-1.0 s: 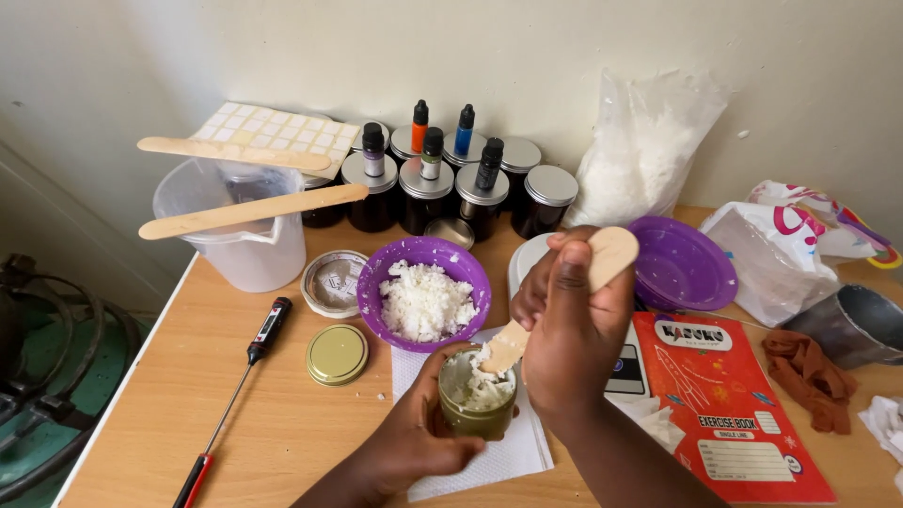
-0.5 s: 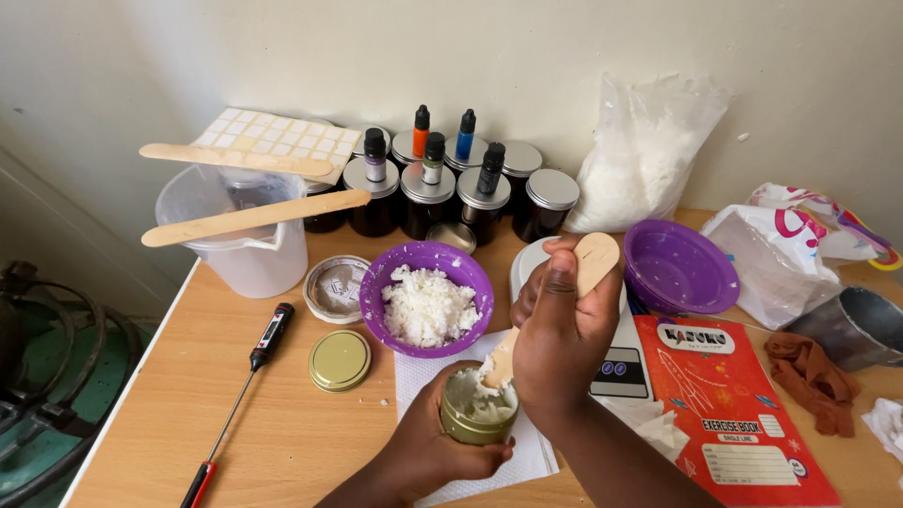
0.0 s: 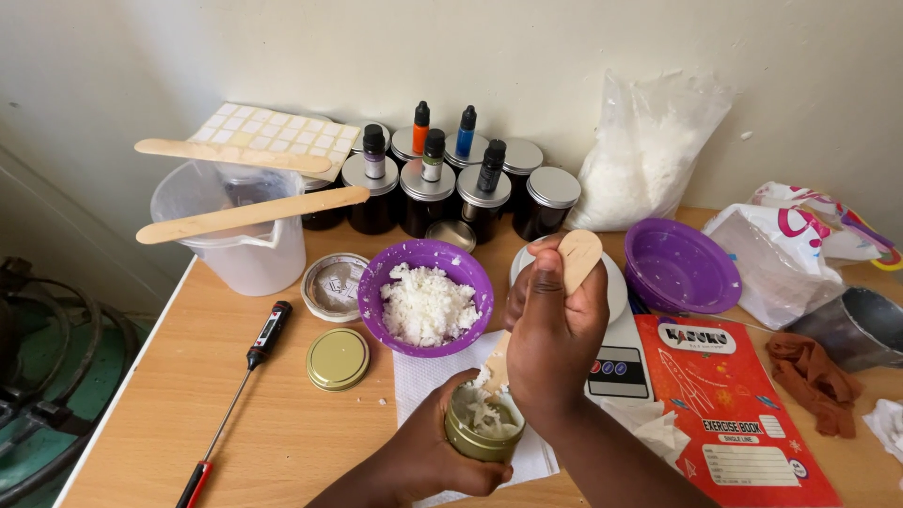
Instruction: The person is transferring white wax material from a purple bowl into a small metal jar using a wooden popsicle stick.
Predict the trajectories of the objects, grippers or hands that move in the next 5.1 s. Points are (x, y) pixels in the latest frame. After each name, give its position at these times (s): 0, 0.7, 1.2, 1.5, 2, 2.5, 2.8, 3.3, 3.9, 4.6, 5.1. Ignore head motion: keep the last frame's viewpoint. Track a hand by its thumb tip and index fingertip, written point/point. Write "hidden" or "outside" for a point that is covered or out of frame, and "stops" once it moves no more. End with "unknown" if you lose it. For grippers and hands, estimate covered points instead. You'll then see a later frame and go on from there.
small gold metal jar: (484, 422) (477, 410) (462, 402) (467, 409) (481, 428) (478, 433) (484, 408) (475, 416) (486, 463) (460, 419) (463, 416)
wooden popsicle stick: (539, 317) (569, 321) (515, 358) (513, 351) (519, 335) (506, 325) (527, 330) (525, 348) (500, 343) (511, 416) (463, 359)
left hand: (508, 475)/(507, 397) (512, 448)/(483, 369) (512, 438)/(478, 371) (508, 453)/(489, 382) (510, 473)/(504, 389) (489, 497)/(506, 417) (492, 459)/(480, 365) (514, 461)/(496, 381) (506, 481)/(521, 404) (497, 444)/(512, 355) (498, 440)/(481, 401)
right hand: (550, 257)/(536, 261) (581, 283)/(564, 280) (516, 326)/(508, 315) (512, 321)/(498, 312) (526, 292)/(506, 292) (534, 266)/(515, 277) (530, 295)/(510, 296) (532, 306)/(517, 300) (522, 283)/(500, 293) (526, 439)/(496, 433) (454, 334)/(466, 374)

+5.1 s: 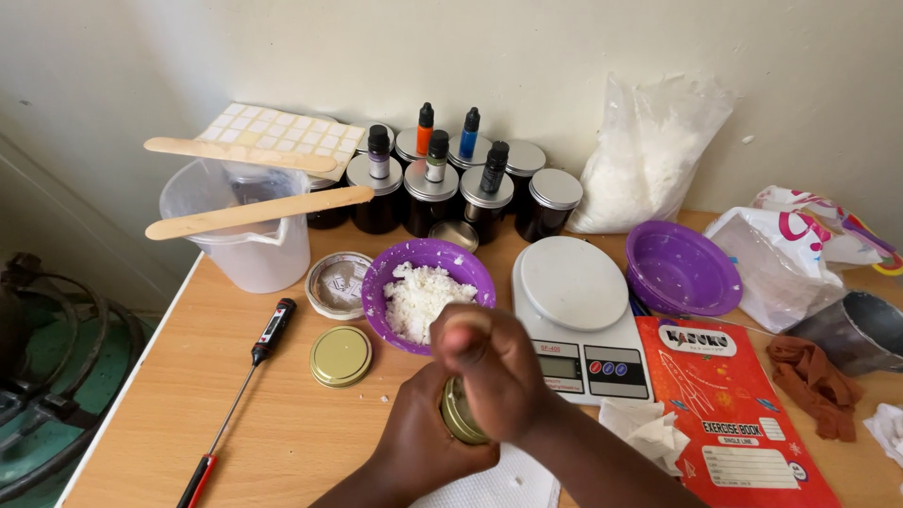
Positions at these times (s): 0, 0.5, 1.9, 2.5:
small gold metal jar: (461, 412) (470, 401) (423, 245) (432, 265)
wooden popsicle stick: (461, 353) (520, 317) (514, 250) (509, 266)
left hand: (496, 436)/(480, 398) (493, 423)/(454, 351) (435, 261)/(437, 205) (426, 271)/(464, 232)
right hand: (453, 328)/(464, 369) (544, 245)/(529, 275) (547, 248)/(541, 246) (516, 258)/(513, 255)

